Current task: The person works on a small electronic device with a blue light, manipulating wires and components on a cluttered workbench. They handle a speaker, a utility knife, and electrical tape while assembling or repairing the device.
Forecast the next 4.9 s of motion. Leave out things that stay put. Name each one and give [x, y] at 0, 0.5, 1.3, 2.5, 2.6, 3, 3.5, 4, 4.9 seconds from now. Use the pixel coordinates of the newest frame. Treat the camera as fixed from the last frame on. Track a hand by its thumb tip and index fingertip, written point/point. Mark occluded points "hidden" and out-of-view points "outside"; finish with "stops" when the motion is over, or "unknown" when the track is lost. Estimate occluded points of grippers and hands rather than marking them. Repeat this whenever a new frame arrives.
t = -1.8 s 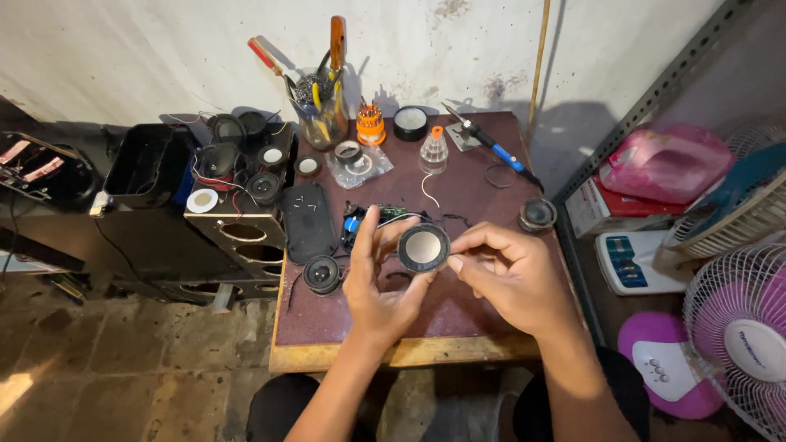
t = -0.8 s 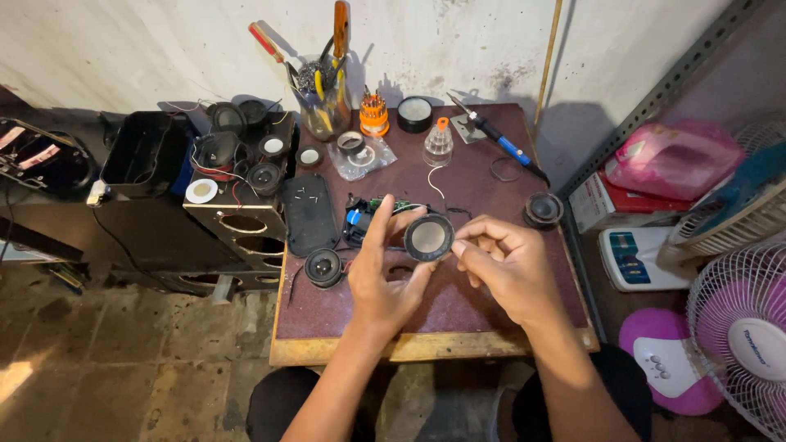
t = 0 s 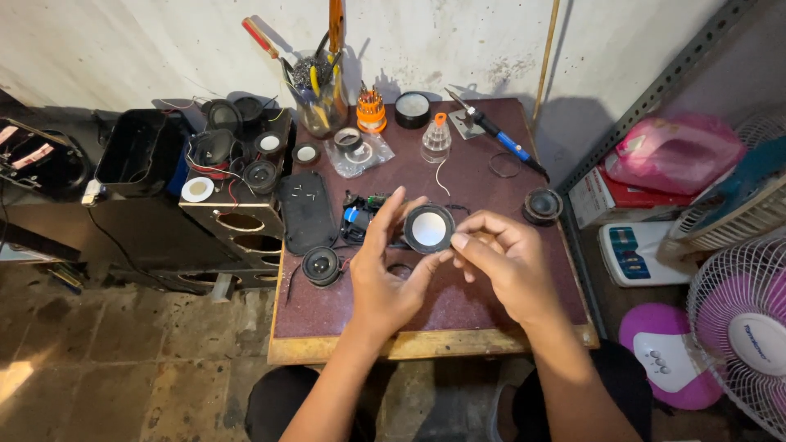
small round speaker with silver cone and white wires: [429, 228] [431, 234] [444, 230] [447, 234] [446, 234] [446, 234] [449, 235] [444, 239] [441, 241]
left hand: [446, 249]/[396, 189] [456, 257]/[420, 198] [431, 236]/[419, 215] [428, 236]/[426, 237] [426, 236]/[425, 236] [425, 234]/[424, 229] [428, 236]/[428, 232] [424, 233]/[419, 223] [425, 232]/[423, 229]
right hand: [457, 238]/[452, 237] [450, 241]/[438, 214] [460, 241]/[453, 200] [463, 239]/[449, 204] [463, 239]/[448, 204] [463, 243]/[448, 205] [468, 242]/[453, 209] [464, 243]/[447, 208] [458, 246]/[442, 213]

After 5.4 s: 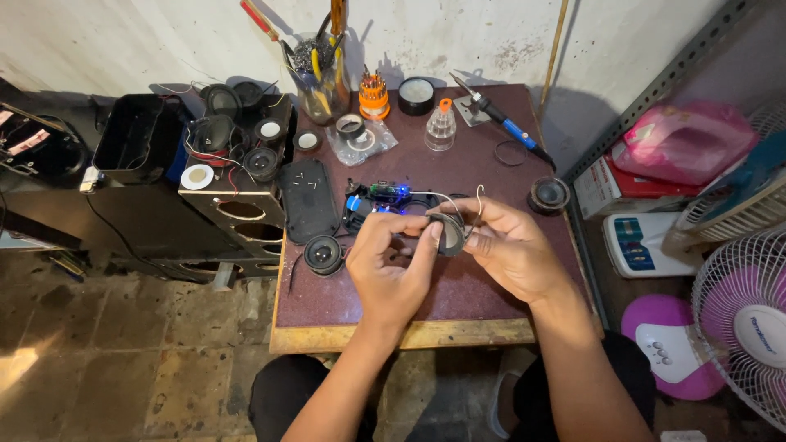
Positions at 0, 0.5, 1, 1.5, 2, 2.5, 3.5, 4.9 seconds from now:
small round speaker with silver cone and white wires: [447, 233] [451, 234] [447, 233] [445, 233] [446, 234] [449, 238] [413, 209] [428, 235]
slim metal utility knife: hidden hidden hidden hidden hidden hidden [524, 259] [505, 257]
left hand: [436, 222]/[426, 220] [435, 221]/[432, 220] [431, 221]/[430, 214] [425, 220]/[428, 218] [434, 222]/[425, 217] [436, 224]/[433, 220] [434, 232]/[399, 175] [444, 269]/[430, 200]
right hand: [461, 238]/[444, 206] [468, 234]/[445, 202] [465, 237]/[445, 205] [462, 238]/[442, 206] [461, 239]/[442, 206] [462, 242]/[444, 207] [517, 246]/[528, 226] [483, 253]/[477, 248]

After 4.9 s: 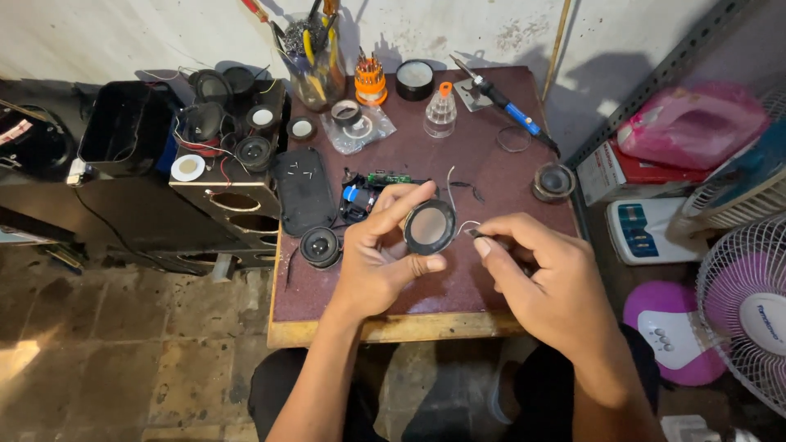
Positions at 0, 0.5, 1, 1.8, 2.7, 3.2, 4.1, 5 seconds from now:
small round speaker with silver cone and white wires: [429, 226] [434, 229] [436, 231] [442, 235] [437, 230] [451, 239] [435, 217] [481, 243]
slim metal utility knife: [510, 249] [502, 242] [501, 243] [502, 249] [520, 238] [508, 236] [519, 231] [550, 225]
left hand: [445, 261]/[430, 189] [451, 265]/[438, 192] [453, 263]/[444, 198] [457, 269]/[454, 200] [455, 260]/[441, 198] [465, 257]/[458, 209] [456, 242]/[427, 180] [498, 276]/[474, 207]
right hand: [486, 245]/[480, 239] [479, 241]/[470, 230] [480, 242]/[471, 228] [484, 246]/[471, 240] [476, 233]/[472, 226] [478, 235]/[473, 233] [480, 225]/[465, 216] [508, 230]/[503, 231]

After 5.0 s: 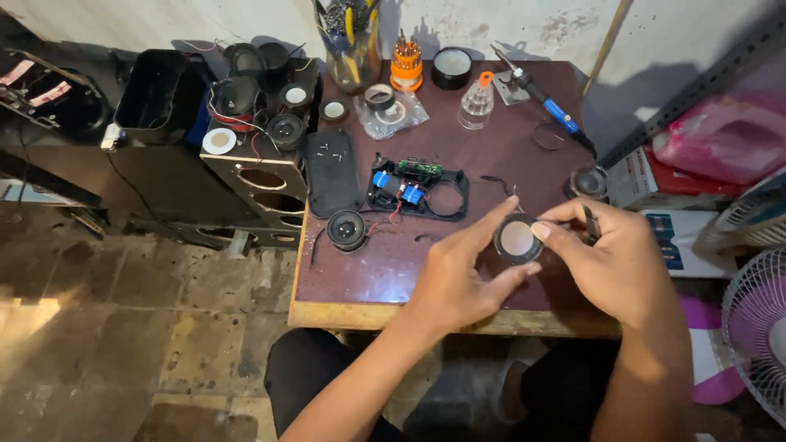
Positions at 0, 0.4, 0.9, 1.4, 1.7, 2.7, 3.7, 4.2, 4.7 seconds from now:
small round speaker with silver cone and white wires: [518, 238] [516, 256] [508, 257] stops
slim metal utility knife: [591, 226] [570, 230] [558, 232] hidden hidden hidden [571, 212] [492, 196] [417, 181]
red and black wire with white plug: [387, 221] [387, 221] [399, 197] [395, 190] [391, 186] [390, 185] [373, 186] [386, 189] [394, 192]
left hand: [534, 273]/[515, 201] [519, 280]/[504, 226] [413, 201]/[398, 183] [395, 202]/[393, 187] [383, 193]/[389, 185] [382, 192]/[387, 183] [371, 180]/[376, 177] [379, 183]/[384, 174] [393, 207]/[379, 164]
right hand: [546, 228]/[539, 228] [533, 239]/[533, 251] [524, 241]/[523, 250] [523, 243]/[523, 249] [521, 243]/[521, 252] [519, 241]/[517, 249] [528, 215]/[526, 219] [434, 197]/[423, 187] [408, 185]/[399, 182]

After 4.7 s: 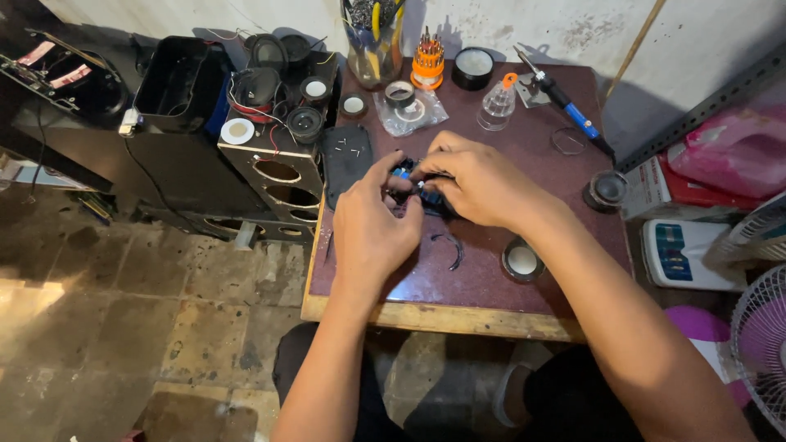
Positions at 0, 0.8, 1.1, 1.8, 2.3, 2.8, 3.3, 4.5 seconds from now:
slim metal utility knife: [440, 179] [441, 170] [441, 169] [442, 177] [442, 179] [446, 174] hidden [440, 159]
red and black wire with white plug: [418, 189] [415, 185] [413, 185] [412, 185] [410, 183] [411, 185] [410, 183] [407, 176]
left hand: [415, 204]/[403, 161] [411, 193]/[405, 162] [407, 189]/[401, 158] [404, 187]/[394, 156] [402, 188]/[392, 153] [402, 187]/[393, 154] [401, 190]/[393, 153] [405, 176]/[403, 162]
right hand: [430, 183]/[421, 180] [433, 173]/[426, 170] [433, 172]/[429, 169] [427, 178]/[426, 174] [430, 181]/[429, 179] [431, 177]/[431, 175] [426, 169]/[423, 175] [429, 163]/[430, 163]

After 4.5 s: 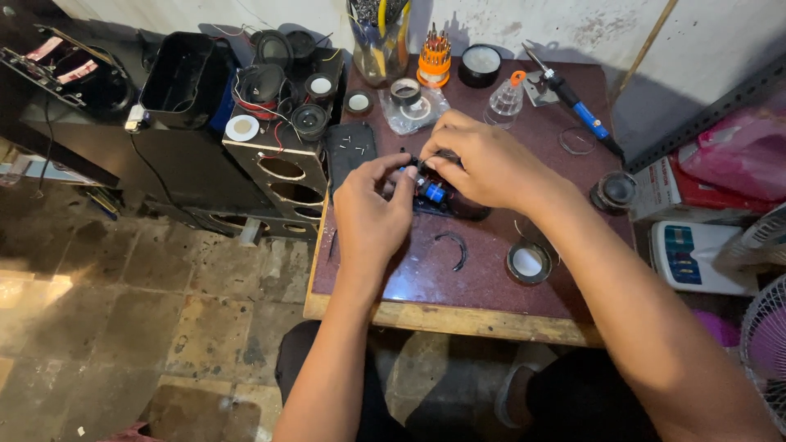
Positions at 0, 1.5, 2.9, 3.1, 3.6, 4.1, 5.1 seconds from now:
slim metal utility knife: [445, 158] [524, 170] hidden hidden hidden hidden hidden
left hand: [409, 175]/[408, 160] [406, 178]/[409, 179] [412, 172]/[413, 168] [414, 172]/[416, 170] [421, 182]/[412, 176] [415, 189]/[417, 184] [413, 182]/[419, 173]
right hand: [434, 162]/[435, 162] [508, 172]/[504, 188] [426, 171]/[421, 161] [431, 170]/[423, 164] [435, 163]/[430, 159] [438, 165]/[431, 158] [443, 176]/[436, 172]

